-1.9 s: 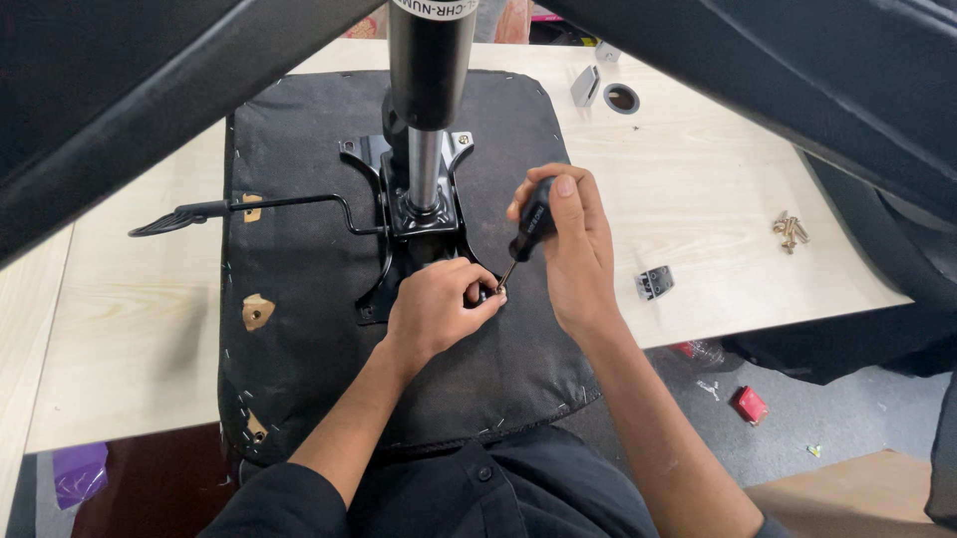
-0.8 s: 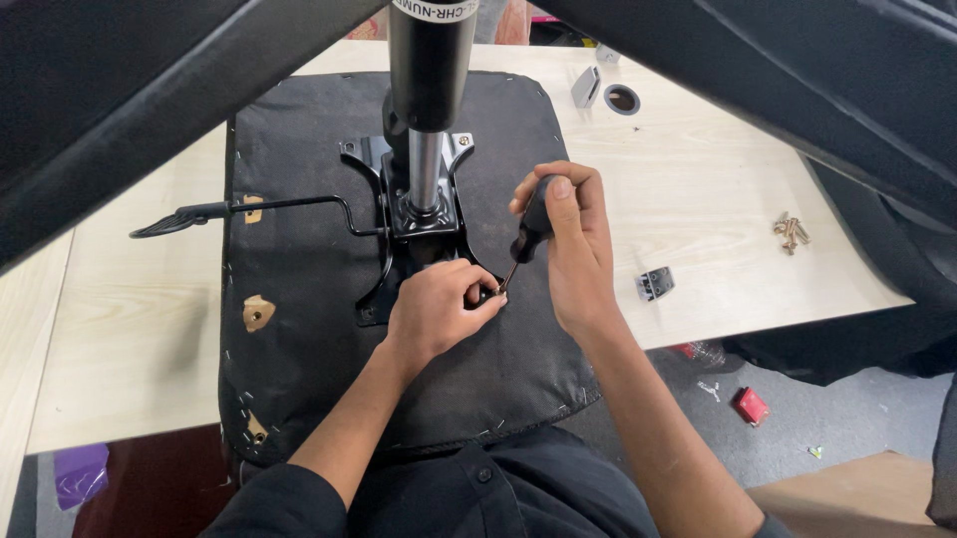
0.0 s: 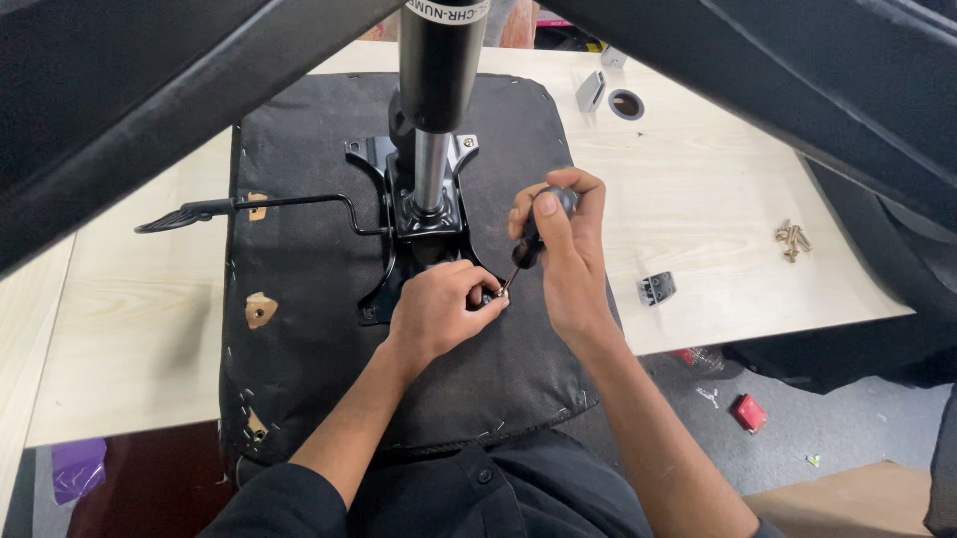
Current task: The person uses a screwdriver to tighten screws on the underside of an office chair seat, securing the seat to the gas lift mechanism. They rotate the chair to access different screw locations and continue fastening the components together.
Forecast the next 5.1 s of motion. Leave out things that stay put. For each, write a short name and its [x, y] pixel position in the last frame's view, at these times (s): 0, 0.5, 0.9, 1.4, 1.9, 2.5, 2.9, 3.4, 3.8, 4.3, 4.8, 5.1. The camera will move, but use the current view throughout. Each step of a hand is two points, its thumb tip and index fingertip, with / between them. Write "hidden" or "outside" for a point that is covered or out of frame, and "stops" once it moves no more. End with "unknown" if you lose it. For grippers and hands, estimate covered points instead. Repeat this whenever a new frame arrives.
right hand: [551, 195]/[544, 182] [574, 191]/[551, 185] [573, 189]/[528, 192] [571, 191]/[531, 191] [559, 201]/[536, 196] [566, 191]/[530, 192] [560, 194]/[544, 197] [565, 193]/[560, 190] [582, 189]/[536, 196] [578, 189]/[535, 197] [572, 188]/[526, 195] [555, 195]/[545, 193]

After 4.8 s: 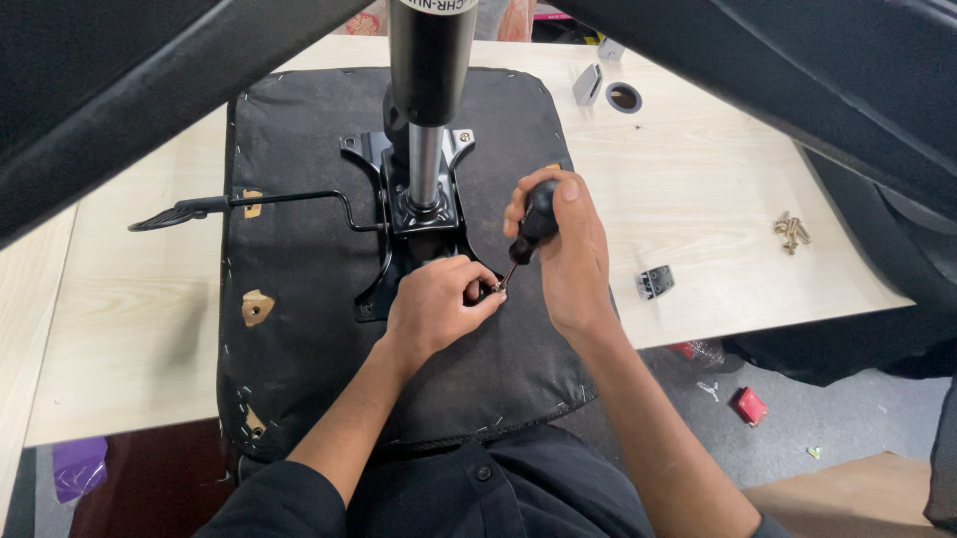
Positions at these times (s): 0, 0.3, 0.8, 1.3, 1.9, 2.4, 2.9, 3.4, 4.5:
right hand: [573, 181]/[525, 189] [555, 189]/[545, 187] [553, 192]/[547, 188] [570, 186]/[542, 179] [573, 189]/[548, 178] [587, 185]/[530, 188] [575, 186]/[549, 190] [565, 190]/[543, 189] [572, 185]/[541, 186]

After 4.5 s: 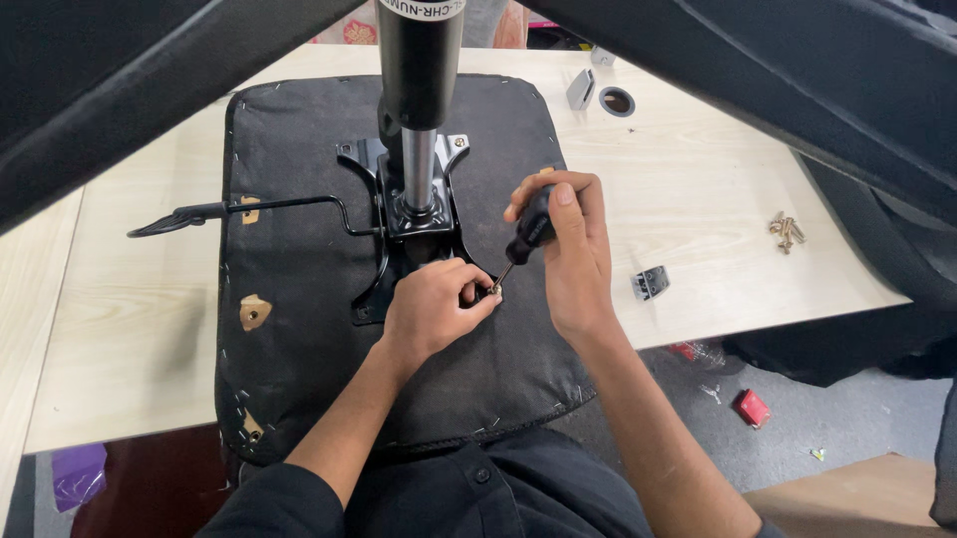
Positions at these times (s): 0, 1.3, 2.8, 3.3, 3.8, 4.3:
right hand: [568, 186]/[537, 188] [543, 196]/[518, 203] [552, 202]/[536, 196] [544, 198]/[545, 180] [543, 207]/[537, 178] [545, 201]/[513, 196]

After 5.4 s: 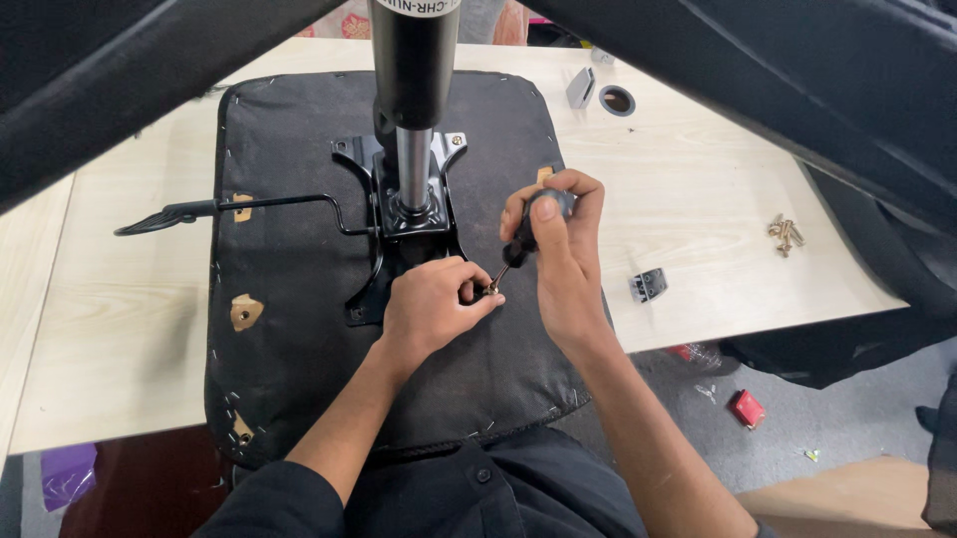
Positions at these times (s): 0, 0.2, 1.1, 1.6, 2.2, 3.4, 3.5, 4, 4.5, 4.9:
black-handled screwdriver: [522, 241] [519, 238] [515, 240] [520, 242] [523, 245] [514, 239] [523, 242] [545, 266] [545, 266] [546, 289]
left hand: [500, 300]/[484, 289] [498, 301]/[483, 289] [499, 303]/[484, 291] [502, 302]/[487, 289] [500, 299]/[487, 290] [499, 302]/[484, 292] [499, 303]/[486, 290] [494, 305]/[485, 292] [498, 294]/[488, 283] [511, 293]/[506, 277]
right hand: [549, 199]/[539, 188] [553, 193]/[531, 189] [550, 193]/[514, 190] [550, 202]/[526, 194] [553, 204]/[537, 201] [553, 203]/[511, 189] [564, 197]/[523, 192] [557, 210]/[550, 247] [502, 259]/[512, 248] [509, 293]/[521, 284]

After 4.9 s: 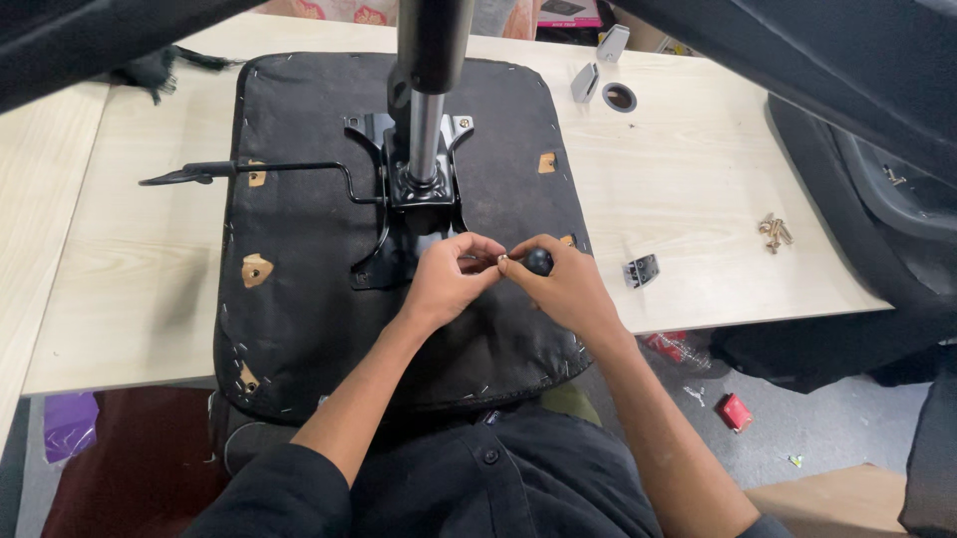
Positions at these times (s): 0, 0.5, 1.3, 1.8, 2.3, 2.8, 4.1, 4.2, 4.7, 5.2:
black-handled screwdriver: [538, 262] [608, 269] [822, 331] [829, 284] [810, 253] [769, 241] [519, 216] [501, 212] [428, 156] [417, 169]
black office chair seat with gas lift and base: [404, 227] [404, 227] [404, 227] [404, 227] [404, 227] [404, 227] [409, 212] [410, 207] [397, 198] [409, 202]
brass screw: [501, 260] [576, 263] [787, 321] [795, 280] [774, 251] hidden hidden hidden hidden hidden
left hand: [505, 267]/[501, 254] [572, 266]/[572, 256] [795, 323]/[776, 318] [799, 281]/[784, 277] [776, 251]/[767, 247] [741, 236]/[728, 233] [553, 287]/[476, 261] [555, 289]/[472, 262] [567, 282]/[461, 259] [584, 294]/[477, 258]
right hand: [503, 263]/[514, 258] [580, 266]/[585, 255] [807, 331]/[800, 323] [818, 284]/[816, 278] [805, 254]/[803, 245] [762, 244]/[758, 235] [514, 234]/[508, 191] [499, 233]/[492, 186] [440, 183]/[402, 121] [429, 201]/[382, 143]

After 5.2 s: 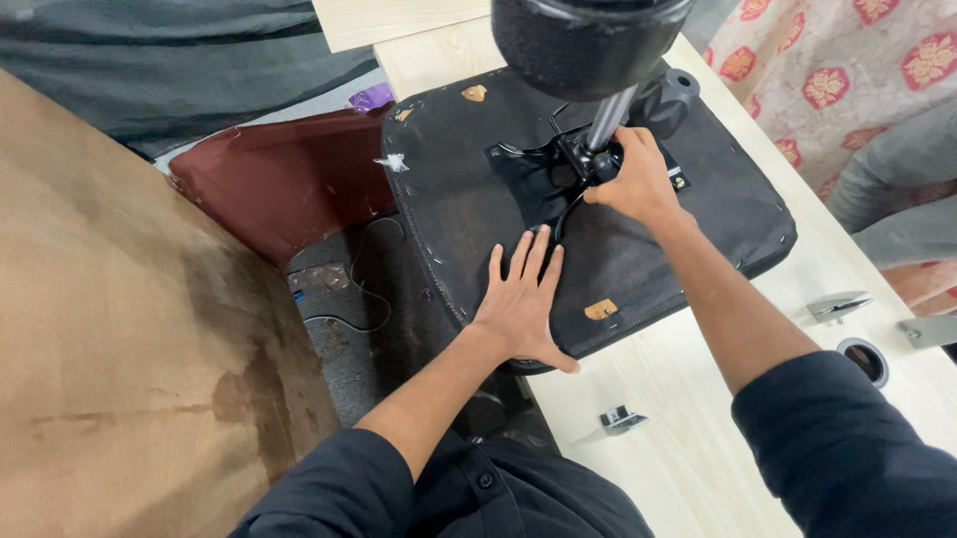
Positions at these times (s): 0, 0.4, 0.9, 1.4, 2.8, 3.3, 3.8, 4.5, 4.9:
black-handled screwdriver: [603, 164] [609, 144] [625, 141] [624, 162] [611, 206] [661, 219] [672, 233] [659, 228] [647, 205]
black office chair seat with gas lift and base: [583, 197] [585, 193] [590, 191] [574, 189] [555, 186] [570, 189] stops
left hand: [574, 371]/[554, 246] [557, 363]/[551, 248] [463, 318]/[526, 218] [398, 227]/[500, 187] [531, 233]/[542, 199] [589, 270]/[598, 252] [600, 276]/[604, 265] [599, 270]/[601, 261] [596, 267]/[596, 256]
right hand: [584, 192]/[604, 124] [588, 151]/[597, 125] [602, 146]/[627, 129] [598, 160]/[630, 153] [597, 152]/[610, 163] [702, 162]/[698, 188] [712, 186]/[708, 202] [683, 185]/[683, 202] [620, 174]/[630, 187]

